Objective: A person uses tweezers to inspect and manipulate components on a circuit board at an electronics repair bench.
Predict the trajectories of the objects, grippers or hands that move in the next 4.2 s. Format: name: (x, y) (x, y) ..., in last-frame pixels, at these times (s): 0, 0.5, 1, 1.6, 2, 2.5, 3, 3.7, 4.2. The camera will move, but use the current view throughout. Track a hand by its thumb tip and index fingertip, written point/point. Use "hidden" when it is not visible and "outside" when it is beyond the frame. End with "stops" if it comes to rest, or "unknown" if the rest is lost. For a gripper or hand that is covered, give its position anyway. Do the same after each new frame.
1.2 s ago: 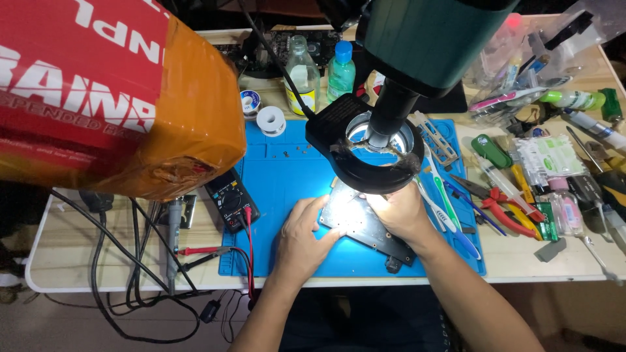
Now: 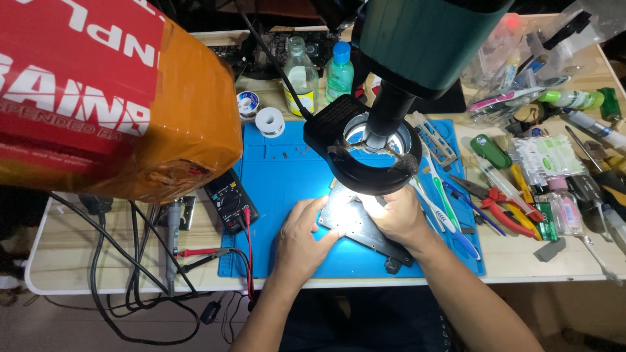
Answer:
metal tweezers: hidden hidden hidden hidden hidden hidden hidden (396, 195) (386, 207)
right hand: (354, 183)/(356, 186) (352, 184)/(355, 184) (356, 186)/(357, 187) (357, 185)/(358, 185) (356, 185)/(357, 184) (371, 173)/(371, 172) (376, 167)/(375, 166) (385, 194)/(383, 192) (371, 206)/(373, 201)

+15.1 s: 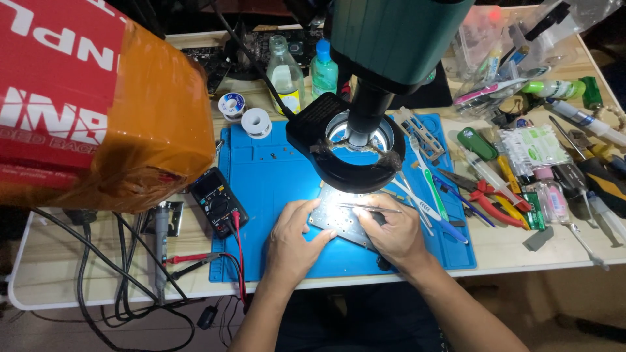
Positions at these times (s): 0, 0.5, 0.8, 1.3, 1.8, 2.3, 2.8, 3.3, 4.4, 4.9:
left hand: (334, 233)/(318, 201) (335, 233)/(319, 201) (334, 233)/(318, 201) (335, 233)/(318, 201) (333, 233)/(318, 201) (334, 233)/(318, 201) (334, 232)/(318, 200) (337, 233)/(326, 202) stops

